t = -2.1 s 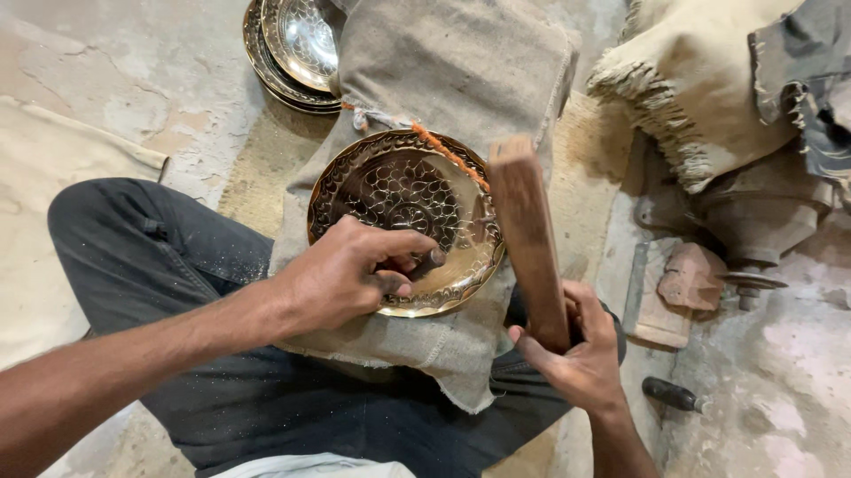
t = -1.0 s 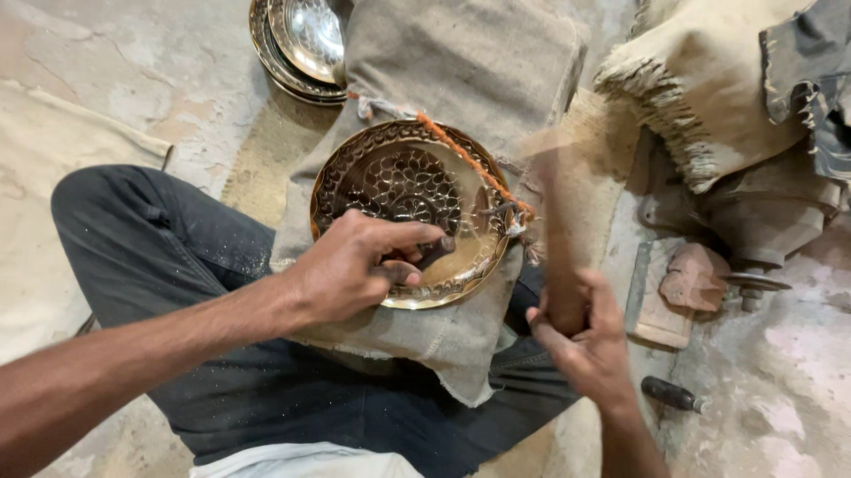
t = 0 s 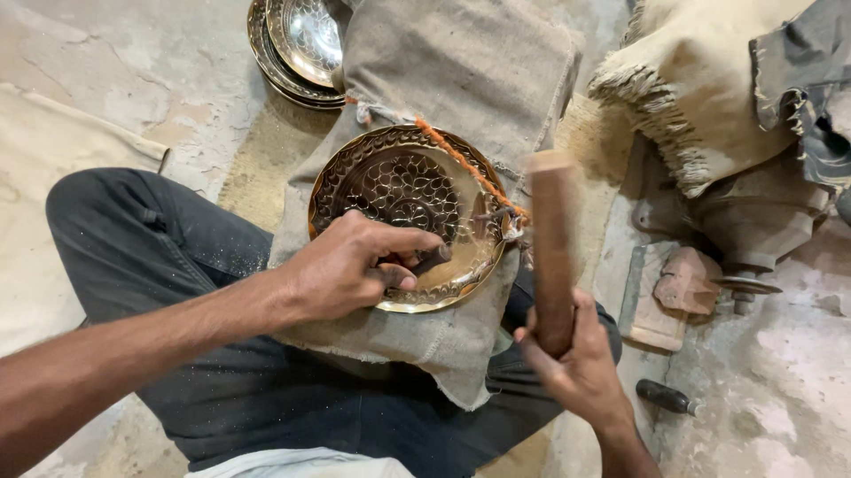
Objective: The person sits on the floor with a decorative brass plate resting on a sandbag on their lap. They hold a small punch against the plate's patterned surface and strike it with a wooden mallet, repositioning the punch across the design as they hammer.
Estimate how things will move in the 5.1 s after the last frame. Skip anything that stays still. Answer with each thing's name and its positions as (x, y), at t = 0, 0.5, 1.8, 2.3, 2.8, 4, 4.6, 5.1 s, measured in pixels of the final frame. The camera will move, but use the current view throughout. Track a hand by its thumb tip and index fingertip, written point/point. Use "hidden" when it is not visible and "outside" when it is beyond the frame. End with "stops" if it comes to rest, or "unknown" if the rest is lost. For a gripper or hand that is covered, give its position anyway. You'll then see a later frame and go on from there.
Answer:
wooden mallet stick: (553, 255) (501, 293) (605, 304) (502, 313) (527, 313) (480, 343) (524, 352) (517, 347)
left hand: (415, 281)/(445, 243) (409, 278)/(447, 248) (411, 280)/(449, 251) (408, 282)/(444, 254) (407, 283)/(447, 255) (406, 277)/(441, 244) (403, 276)/(442, 247) (396, 272)/(440, 248)
right hand: (523, 332)/(555, 290) (534, 367)/(538, 309) (527, 352)/(562, 317) (518, 378)/(526, 335) (514, 366)/(542, 327) (472, 422)/(490, 370) (486, 423)/(518, 373) (495, 429)/(503, 378)

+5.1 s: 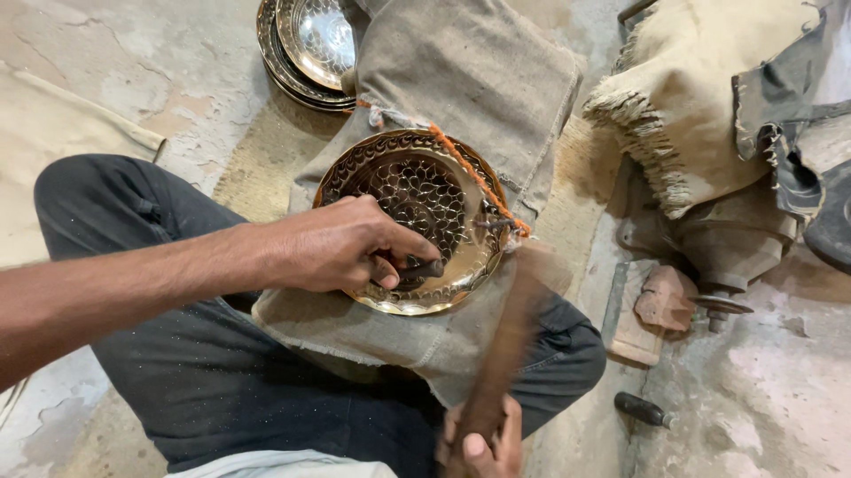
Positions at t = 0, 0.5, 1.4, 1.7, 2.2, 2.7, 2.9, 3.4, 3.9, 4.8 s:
wooden mallet stick: (503, 356) (467, 348) (473, 358) (486, 362) (475, 350) (529, 316) (539, 217) (527, 130) (546, 144) (518, 224)
small dark metal punch: (423, 271) (421, 271) (418, 274) (417, 274) (416, 276) (423, 213) (382, 163) (386, 221) (395, 251) (398, 260)
left hand: (390, 275)/(434, 254) (386, 279)/(435, 257) (387, 280)/(435, 262) (385, 275)/(435, 261) (383, 273)/(434, 265) (393, 232)/(416, 228) (365, 191)/(392, 159) (370, 247)/(398, 212) (384, 279)/(407, 246) (391, 287)/(409, 244)
right hand: (478, 437)/(487, 386) (440, 436)/(460, 391) (435, 446)/(454, 404) (448, 453)/(456, 410) (441, 435)/(453, 399) (477, 400)/(509, 368) (476, 304)/(516, 285) (498, 234)/(538, 205) (488, 258)/(524, 236) (492, 328)/(510, 272)

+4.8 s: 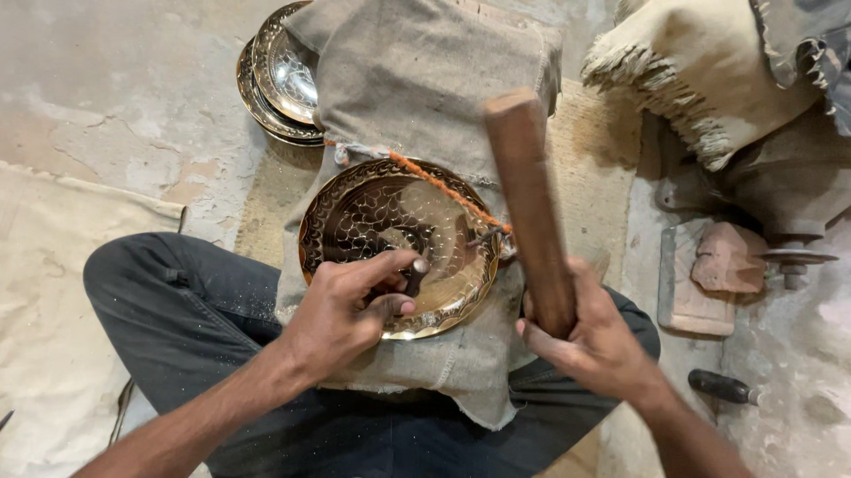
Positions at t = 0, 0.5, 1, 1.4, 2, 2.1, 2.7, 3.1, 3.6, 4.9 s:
wooden mallet stick: (535, 215) (479, 263) (480, 257) (556, 222) (516, 259) (489, 289) (596, 309) (578, 331) (513, 337) (562, 361)
small dark metal punch: (415, 278) (419, 276) (420, 275) (422, 275) (424, 276) (420, 281) (432, 283) stops
left hand: (413, 306)/(424, 259) (415, 305)/(425, 259) (416, 304)/(427, 256) (412, 299)/(432, 255) (415, 301)/(431, 260) (414, 302)/(431, 261) (417, 303)/(440, 270) (416, 303)/(439, 264) (414, 300)/(441, 266) (406, 296)/(447, 268)
right hand: (529, 329)/(537, 267) (544, 332)/(536, 274) (541, 339)/(537, 277) (542, 342)/(544, 282) (546, 364)/(539, 301) (544, 366)/(537, 304) (533, 397)/(535, 353) (526, 407)/(532, 369) (532, 416)/(546, 369) (532, 436)/(540, 389)

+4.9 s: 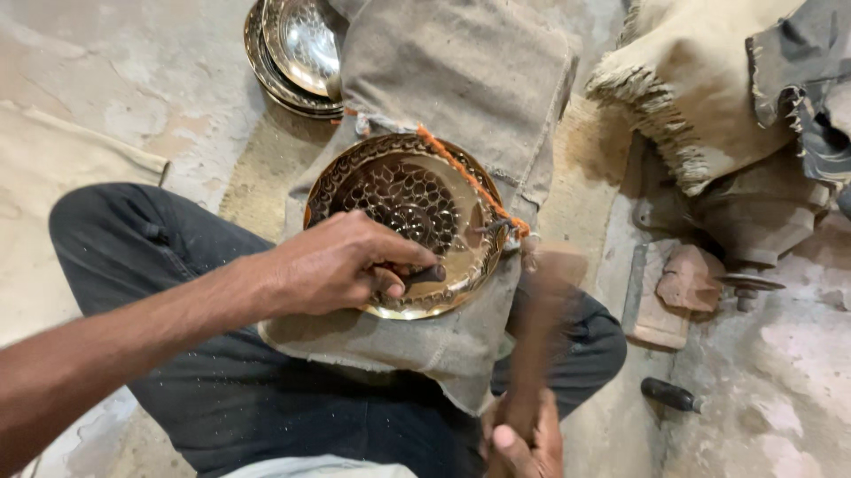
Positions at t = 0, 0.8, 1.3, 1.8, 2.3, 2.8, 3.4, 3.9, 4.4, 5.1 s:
wooden mallet stick: (532, 358) (472, 364) (511, 350) (515, 374) (495, 357) (460, 357) (514, 176) (537, 195) (520, 234) (535, 233)
small dark metal punch: (425, 275) (421, 280) (422, 269) (421, 269) (420, 271) (419, 275) (359, 168) (424, 264) (424, 257) (427, 258)
left hand: (394, 280)/(438, 257) (393, 284)/(438, 265) (392, 278)/(428, 255) (397, 280)/(430, 258) (396, 279)/(434, 258) (389, 275)/(432, 261) (354, 203)/(373, 159) (406, 288)/(438, 251) (411, 280)/(436, 243) (414, 282)/(436, 248)
right hand: (497, 427)/(508, 384) (467, 445)/(482, 401) (489, 432)/(488, 392) (457, 431)/(471, 394) (450, 438)/(468, 392) (443, 439)/(459, 393) (476, 281)/(507, 250) (505, 305)/(546, 265) (529, 311)/(548, 264) (535, 324)/(541, 275)

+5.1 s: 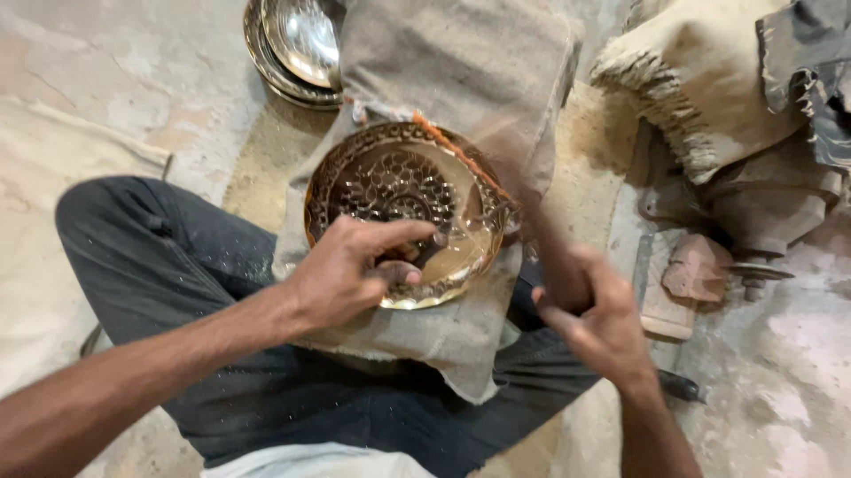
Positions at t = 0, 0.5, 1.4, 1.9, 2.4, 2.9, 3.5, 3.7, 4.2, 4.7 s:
wooden mallet stick: (539, 223) (562, 221) (550, 247) (500, 273) (524, 272) (544, 284) (511, 300) (508, 304) (545, 310) (571, 316)
right hand: (538, 314)/(545, 265) (521, 312)/(542, 271) (514, 331)/(537, 299) (513, 339)/(533, 298) (515, 347)/(537, 308) (514, 355)/(538, 323) (517, 366)/(539, 332) (514, 370)/(539, 336) (509, 379)/(540, 338) (509, 387)/(540, 345)

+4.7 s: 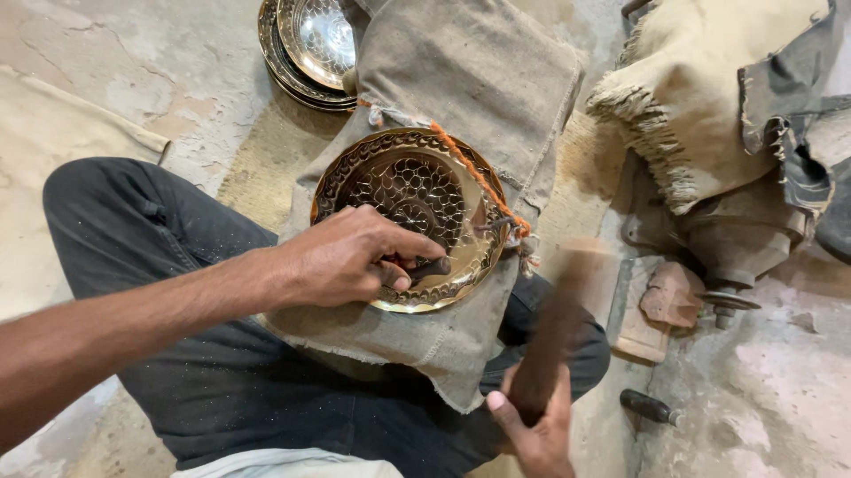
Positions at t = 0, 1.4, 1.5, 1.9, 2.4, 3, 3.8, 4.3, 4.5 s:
wooden mallet stick: (553, 332) (484, 354) (507, 361) (513, 352) (533, 369) (517, 365) (511, 373) (472, 349) (512, 357)
small dark metal punch: (431, 268) (427, 274) (428, 274) (419, 264) (424, 261) (422, 264) (419, 265) (415, 268) (415, 239)
left hand: (406, 281)/(443, 253) (399, 280)/(440, 257) (399, 281)/(443, 258) (394, 276)/(435, 254) (398, 274)/(437, 245) (398, 272)/(434, 248) (390, 269)/(438, 249) (388, 272)/(435, 252) (391, 252)/(428, 229)
right hand: (489, 399)/(521, 359) (461, 431)/(493, 386) (461, 429)/(496, 386) (474, 436)/(501, 385) (480, 433)/(497, 384) (467, 438)/(468, 418) (460, 442)/(465, 404) (440, 442)/(456, 400) (473, 429)/(491, 394)

